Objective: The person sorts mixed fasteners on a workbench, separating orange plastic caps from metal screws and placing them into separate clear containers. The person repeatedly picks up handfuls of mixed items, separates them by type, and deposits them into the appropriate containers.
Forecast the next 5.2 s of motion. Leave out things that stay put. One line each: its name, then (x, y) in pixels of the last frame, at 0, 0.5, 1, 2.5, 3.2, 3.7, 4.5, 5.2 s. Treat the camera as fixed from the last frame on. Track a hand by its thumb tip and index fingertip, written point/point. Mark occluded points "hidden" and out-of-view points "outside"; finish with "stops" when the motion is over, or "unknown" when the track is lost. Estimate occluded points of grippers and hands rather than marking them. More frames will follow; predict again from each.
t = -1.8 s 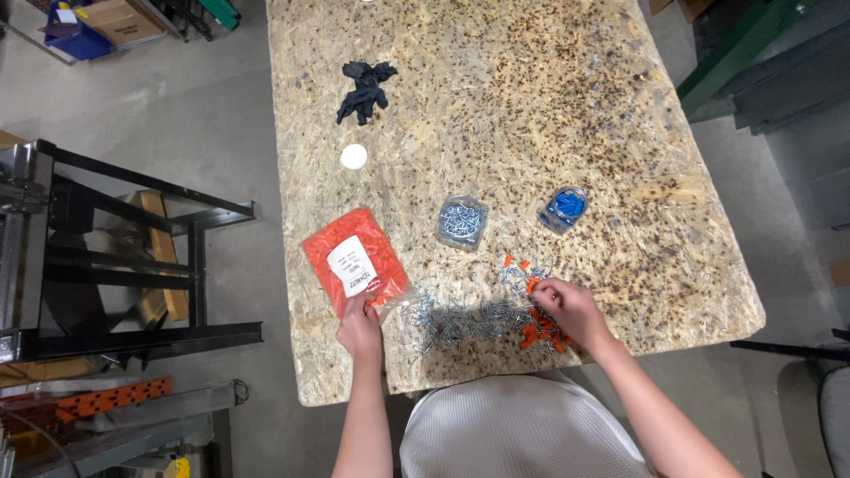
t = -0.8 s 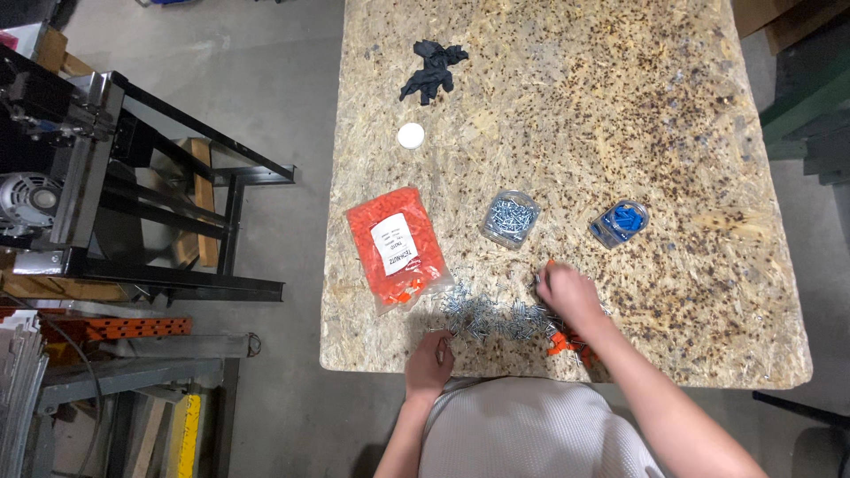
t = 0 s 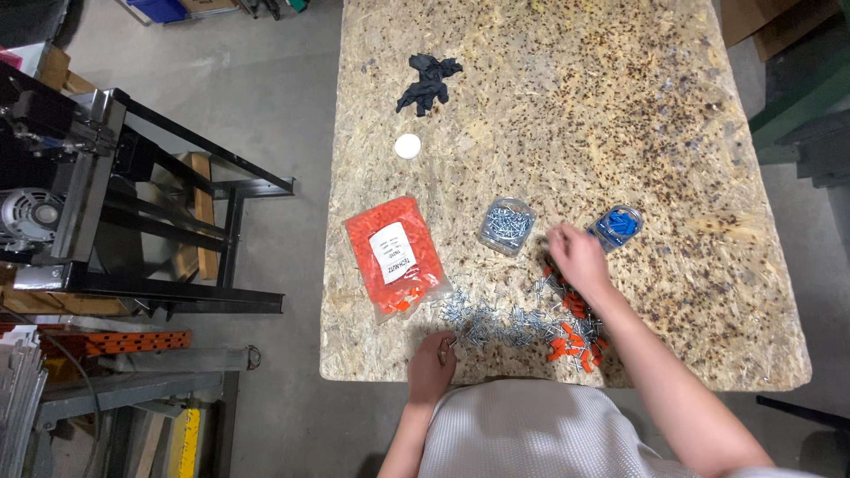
left hand: (448, 350)/(453, 338) (463, 335)/(469, 327) (457, 343)/(462, 333) (396, 315)/(394, 312) (409, 309)/(407, 305) (405, 310)/(402, 299) (386, 311)/(383, 312) (451, 339)/(452, 333)
right hand: (549, 235)/(545, 236) (570, 278)/(563, 276) (574, 291)/(558, 286) (507, 316)/(507, 313) (506, 290)/(508, 294) (539, 235)/(535, 232) (562, 295)/(564, 293) (543, 257)/(543, 263)

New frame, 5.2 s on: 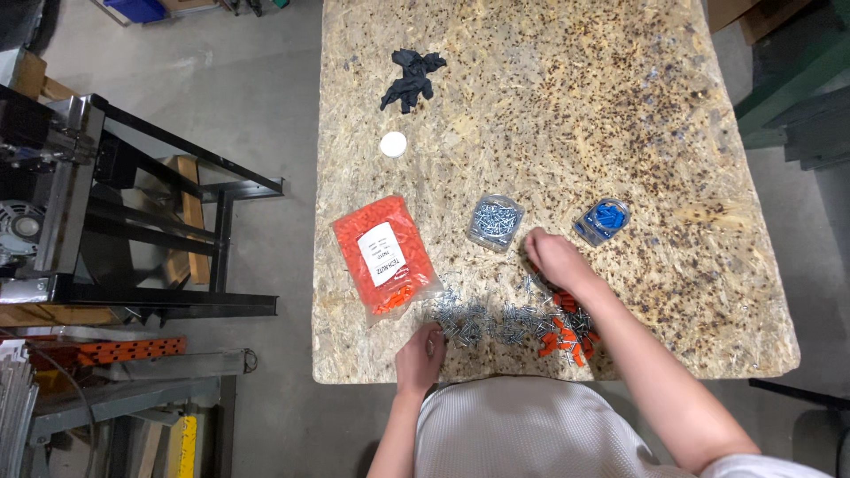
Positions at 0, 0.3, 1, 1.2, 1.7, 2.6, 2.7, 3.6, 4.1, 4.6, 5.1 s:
left hand: (442, 338)/(443, 333) (448, 333)/(450, 326) (453, 334)/(457, 327) (457, 333)/(464, 327) (457, 336)/(466, 335) (476, 321)/(475, 321) (468, 320)/(467, 320) (380, 306)/(383, 304) (457, 356)/(466, 348) (446, 352)/(453, 345) (447, 340)/(455, 330)
right hand: (531, 252)/(531, 258) (508, 259)/(512, 259) (506, 266)/(503, 267) (503, 235)/(501, 230) (542, 258)/(528, 255) (478, 333)/(480, 323) (488, 333)/(485, 320) (565, 308)/(567, 287) (540, 298)/(538, 296) (524, 254)/(520, 249) (486, 222)/(491, 217)

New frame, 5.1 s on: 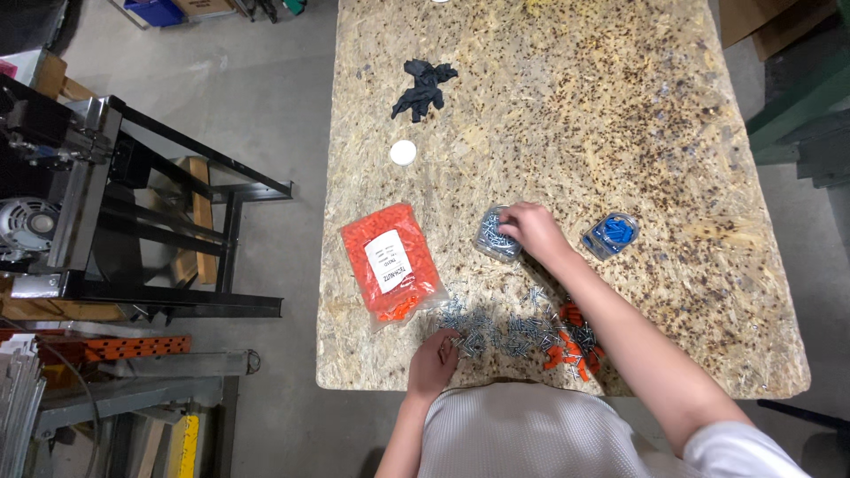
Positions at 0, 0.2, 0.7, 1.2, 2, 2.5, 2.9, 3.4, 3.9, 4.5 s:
left hand: (452, 348)/(460, 338) (451, 350)/(458, 342) (462, 351)/(467, 337) (486, 342)/(489, 331) (399, 315)/(396, 316) (435, 333)/(441, 337) (465, 354)/(469, 368) (417, 339)/(402, 318) (413, 323)/(401, 307) (519, 340)/(516, 333)
right hand: (495, 231)/(500, 227) (552, 245)/(551, 244) (563, 319)/(554, 310) (490, 358)/(486, 341) (606, 320)/(602, 306) (582, 334)/(580, 328) (579, 328)/(583, 321) (580, 331)/(578, 322) (585, 331)/(581, 322) (567, 332)/(567, 322)

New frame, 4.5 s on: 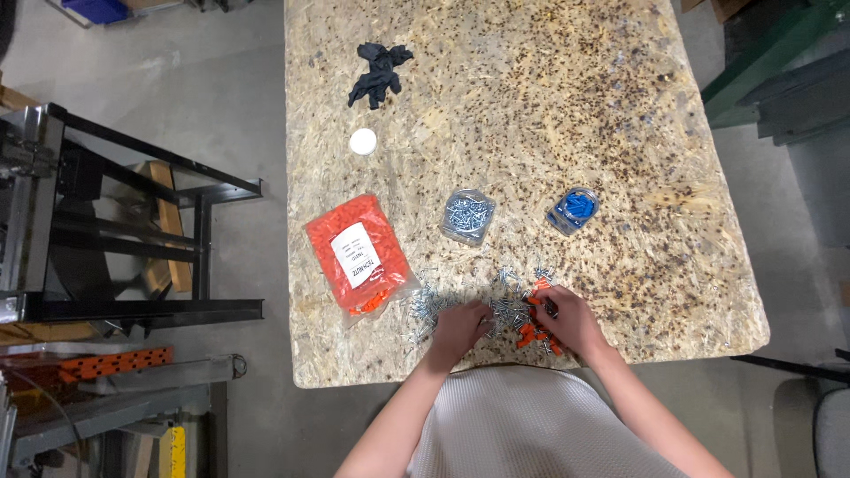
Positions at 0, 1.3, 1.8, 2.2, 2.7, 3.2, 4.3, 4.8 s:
left hand: (492, 322)/(489, 315) (459, 241)/(452, 234) (441, 257)/(433, 249) (361, 298)/(356, 289) (366, 289)/(365, 290) (379, 304)/(380, 298) (450, 332)/(455, 326) (449, 338)/(452, 329)
right hand: (537, 310)/(537, 300) (551, 310)/(545, 297) (535, 306)/(522, 293) (413, 312)/(416, 305) (375, 296)/(383, 296) (540, 315)/(539, 308) (508, 303)/(511, 298) (500, 293)/(498, 292)

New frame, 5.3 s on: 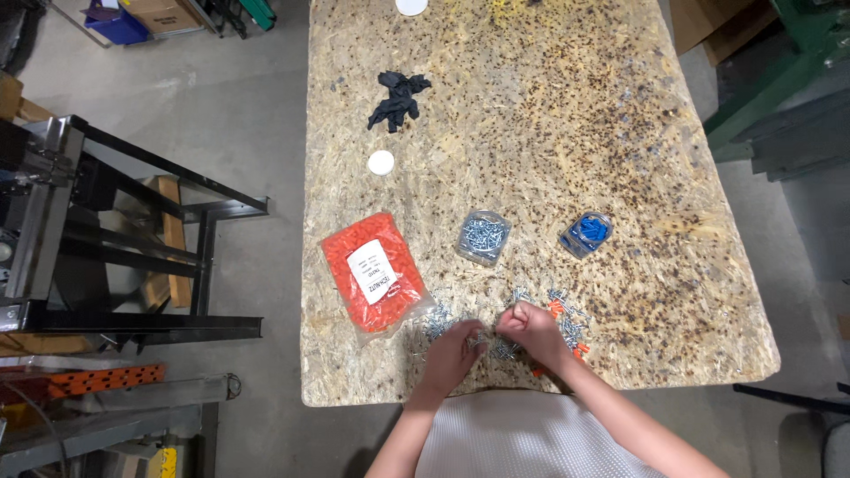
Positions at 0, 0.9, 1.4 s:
left hand: (486, 344)/(484, 327) (480, 236)/(483, 233) (410, 307)/(397, 293)
right hand: (498, 328)/(516, 335) (528, 323)/(532, 329) (504, 327)/(505, 326)

